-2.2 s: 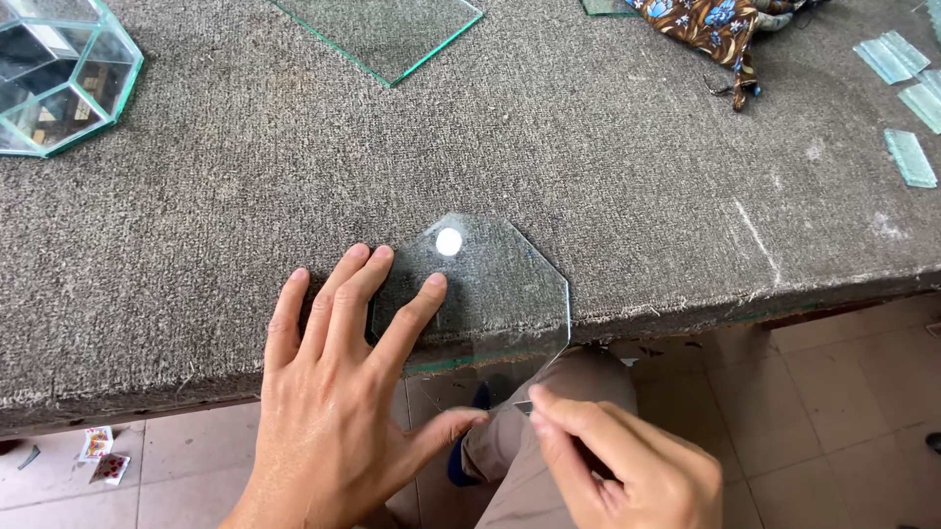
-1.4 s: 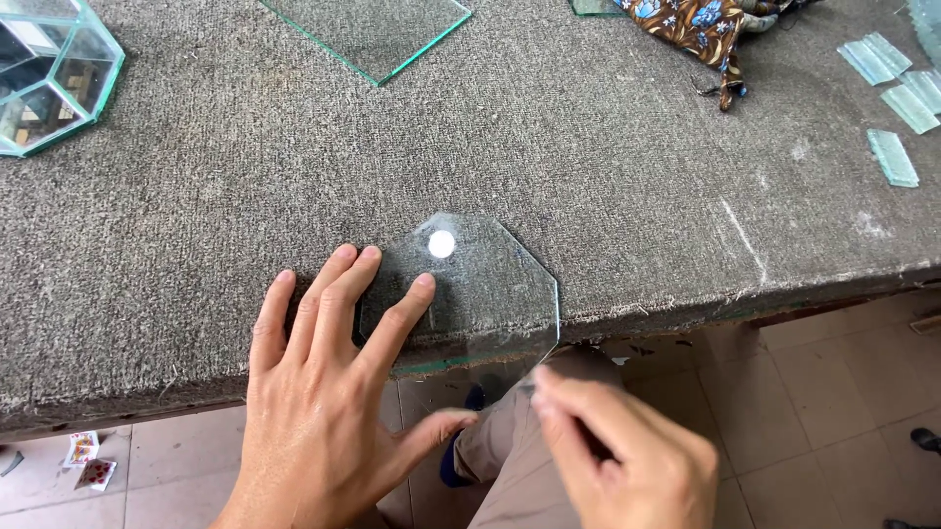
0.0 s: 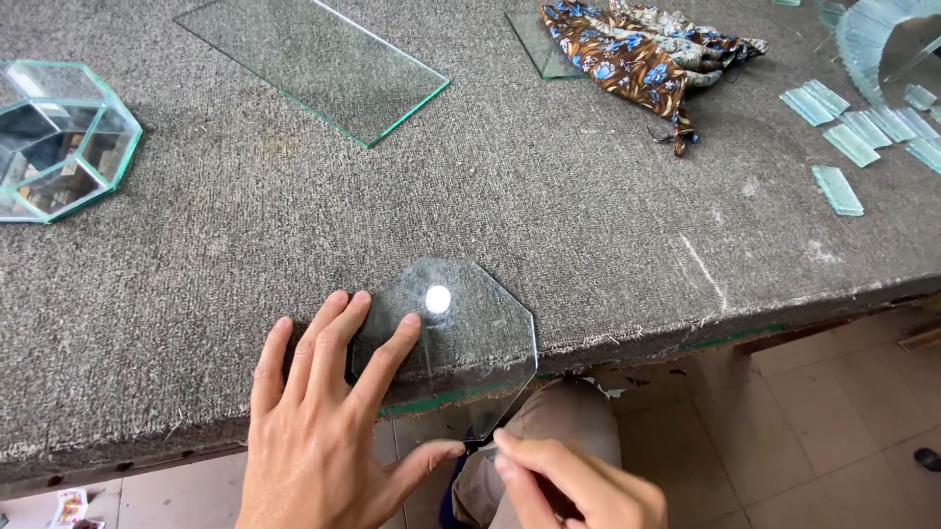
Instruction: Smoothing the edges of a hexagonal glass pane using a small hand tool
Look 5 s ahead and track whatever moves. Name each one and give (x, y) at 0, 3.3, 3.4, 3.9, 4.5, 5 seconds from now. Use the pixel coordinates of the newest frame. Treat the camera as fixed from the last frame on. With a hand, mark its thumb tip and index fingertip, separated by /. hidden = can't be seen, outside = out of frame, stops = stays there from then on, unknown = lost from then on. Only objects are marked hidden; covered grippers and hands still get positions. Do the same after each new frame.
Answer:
clear polygonal glass pane: (444, 350) (436, 340) (433, 341) (407, 358) stops
small thin metal blade: (491, 451) (508, 480) (516, 475) (540, 402) (502, 389) (503, 387)
left hand: (463, 446)/(415, 321) (430, 417)/(419, 261) (430, 441)/(415, 271) (408, 475)/(399, 289) stops
right hand: (515, 450)/(498, 444) (514, 475)/(501, 471) (521, 475)/(511, 467) (555, 401)/(548, 374) (521, 392)/(507, 374) (521, 391)/(510, 375)

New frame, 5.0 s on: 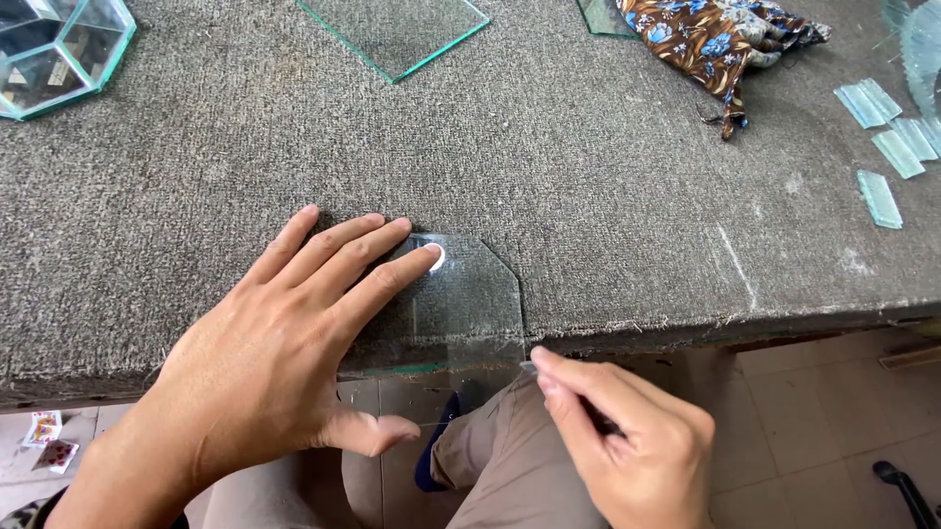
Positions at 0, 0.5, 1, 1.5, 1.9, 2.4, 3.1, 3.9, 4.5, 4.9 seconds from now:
small thin metal blade: (531, 369) (535, 352) (466, 350) (471, 346) (452, 359) (472, 370) (519, 362) (549, 386) (532, 366) (536, 363)
right hand: (550, 375)/(541, 357) (554, 361)/(548, 317) (478, 345)/(477, 349) (483, 346)/(479, 344) (466, 361)/(464, 369) (482, 369)/(487, 388) (535, 367)/(528, 370) (554, 344)/(544, 351) (545, 360)/(536, 363) (552, 354)/(541, 358)

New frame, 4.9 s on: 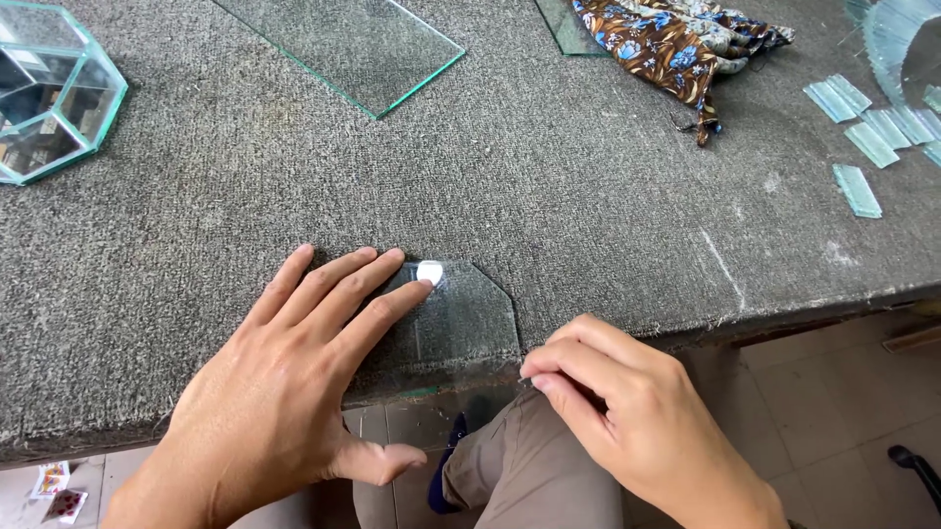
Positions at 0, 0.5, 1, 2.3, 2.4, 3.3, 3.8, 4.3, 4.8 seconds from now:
small thin metal blade: (526, 382) (533, 358) (528, 382) (539, 379) (536, 385) (537, 383) (533, 382) (525, 400) (523, 422)
right hand: (541, 372)/(531, 376) (545, 350)/(541, 355) (543, 374)/(532, 376) (550, 369)/(537, 369) (553, 378)/(540, 377) (552, 377)/(539, 376) (545, 372)/(534, 370) (538, 393)/(530, 392) (544, 412)/(528, 416)

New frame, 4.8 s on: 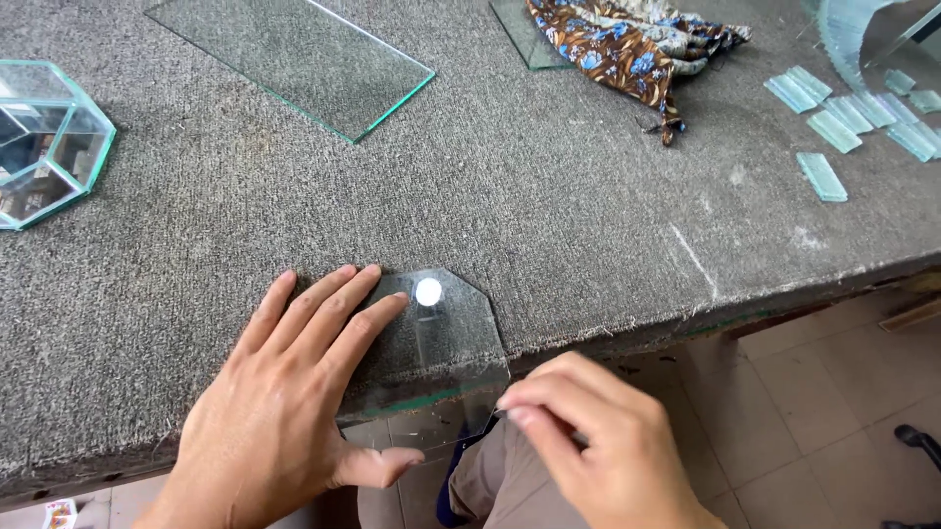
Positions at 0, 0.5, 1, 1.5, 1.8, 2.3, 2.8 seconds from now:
small thin metal blade: (501, 413) (485, 403) (499, 388) (507, 377) (494, 410) (483, 422) (499, 405)
right hand: (520, 402)/(505, 407) (495, 397)/(487, 398) (510, 385)/(504, 385) (520, 377)/(512, 379) (508, 404)/(500, 408) (500, 418)/(487, 418) (511, 402)/(504, 403)

